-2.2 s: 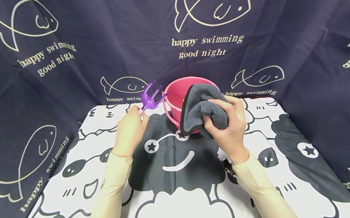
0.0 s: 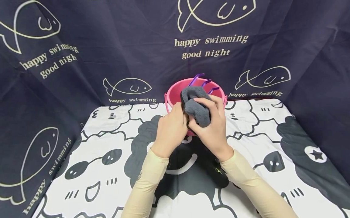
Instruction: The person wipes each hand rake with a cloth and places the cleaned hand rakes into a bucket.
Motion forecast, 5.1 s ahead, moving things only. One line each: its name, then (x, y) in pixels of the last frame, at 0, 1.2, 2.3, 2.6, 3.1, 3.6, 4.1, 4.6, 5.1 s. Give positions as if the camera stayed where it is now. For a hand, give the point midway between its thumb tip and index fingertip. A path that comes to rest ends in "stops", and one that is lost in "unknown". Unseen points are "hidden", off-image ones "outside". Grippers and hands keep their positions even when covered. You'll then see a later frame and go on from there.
purple hand rake with pink handle: (196, 86) (191, 108) (195, 107) (196, 106) (190, 102) (204, 85) (207, 83) (196, 109) (197, 106)
gray cloth with black trim: (196, 106) (202, 101) (210, 96) (212, 96) (225, 91) (199, 105) (203, 102) (211, 97) (216, 95)
left hand: (187, 111) (190, 115) (192, 116) (193, 116) (189, 113) (190, 116) (195, 115) stops
right hand: (196, 107) (202, 103) (211, 97) (212, 97) (224, 93) (203, 107) (205, 104) (211, 99) (217, 97)

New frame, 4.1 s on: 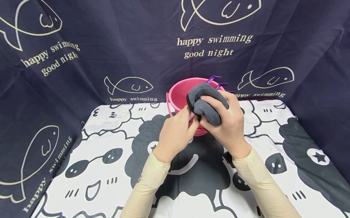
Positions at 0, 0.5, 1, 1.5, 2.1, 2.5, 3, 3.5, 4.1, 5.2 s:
purple hand rake with pink handle: (210, 84) (198, 109) (200, 107) (197, 99) (193, 97) (210, 88) (213, 89) (216, 84) (198, 106) (200, 108)
gray cloth with black trim: (206, 103) (214, 98) (220, 96) (230, 98) (224, 106) (200, 110) (202, 108) (209, 107) (226, 98) (241, 94)
left hand: (198, 115) (199, 115) (198, 114) (195, 109) (192, 109) (190, 114) (192, 118) (195, 114) (190, 118) (191, 118)
right hand: (208, 105) (214, 99) (220, 98) (232, 99) (225, 109) (203, 114) (204, 112) (211, 108) (227, 101) (241, 90)

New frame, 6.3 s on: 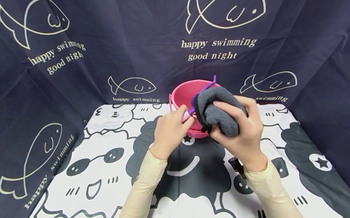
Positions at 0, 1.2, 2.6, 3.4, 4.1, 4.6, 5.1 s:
purple hand rake with pink handle: (194, 108) (212, 93) (212, 96) (219, 90) (205, 110) (205, 110) (193, 97)
gray cloth with black trim: (219, 110) (201, 114) (200, 116) (211, 112) (235, 101) (242, 98) (248, 96)
left hand: (190, 118) (190, 122) (192, 122) (197, 119) (199, 115) (198, 117) (190, 107)
right hand: (222, 113) (201, 117) (198, 120) (210, 115) (232, 104) (241, 99) (248, 96)

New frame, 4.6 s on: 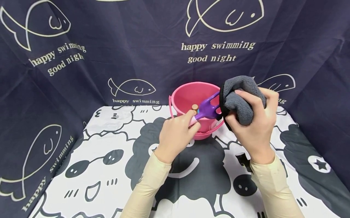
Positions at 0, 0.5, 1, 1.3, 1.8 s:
purple hand rake with pink handle: (205, 111) (193, 99) (192, 95) hidden hidden
left hand: (198, 119) (189, 109) (191, 95) (193, 102) unknown
right hand: (240, 101) (248, 97) (247, 98) (245, 98) unknown

